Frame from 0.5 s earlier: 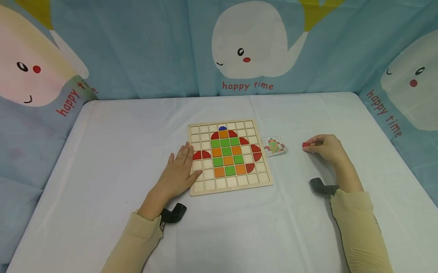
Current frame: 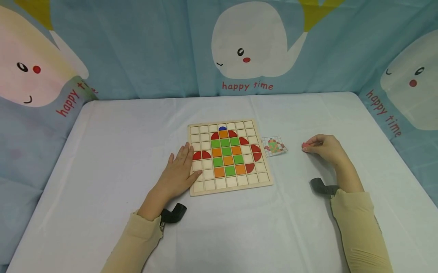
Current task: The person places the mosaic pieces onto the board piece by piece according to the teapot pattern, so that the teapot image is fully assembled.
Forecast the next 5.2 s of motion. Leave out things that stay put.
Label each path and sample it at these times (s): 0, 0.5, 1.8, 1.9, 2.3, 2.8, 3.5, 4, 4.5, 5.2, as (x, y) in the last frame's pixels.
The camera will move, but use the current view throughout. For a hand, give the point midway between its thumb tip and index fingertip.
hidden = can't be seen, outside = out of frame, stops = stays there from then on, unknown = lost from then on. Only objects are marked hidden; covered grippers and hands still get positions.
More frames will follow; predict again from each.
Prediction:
red quarter-circle mosaic piece: (305, 145) (304, 146) (311, 138) (311, 137) (308, 135) (302, 136) (291, 139) (281, 141) (271, 144) (250, 148)
right hand: (303, 148) (303, 150) (308, 139) (307, 137) (304, 136) (299, 136) (287, 139) (278, 142) (268, 144) (248, 149)

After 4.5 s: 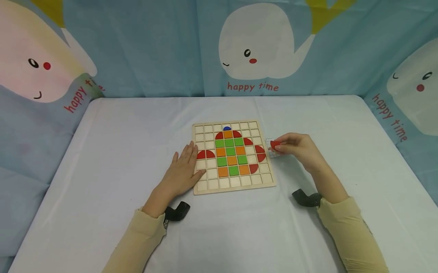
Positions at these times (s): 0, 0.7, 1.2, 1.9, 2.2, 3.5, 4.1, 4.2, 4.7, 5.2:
red quarter-circle mosaic piece: (275, 145) (255, 149) (244, 151) (232, 156) (228, 157) (213, 160) stops
right hand: (272, 145) (252, 149) (242, 151) (229, 156) (225, 158) (208, 161) stops

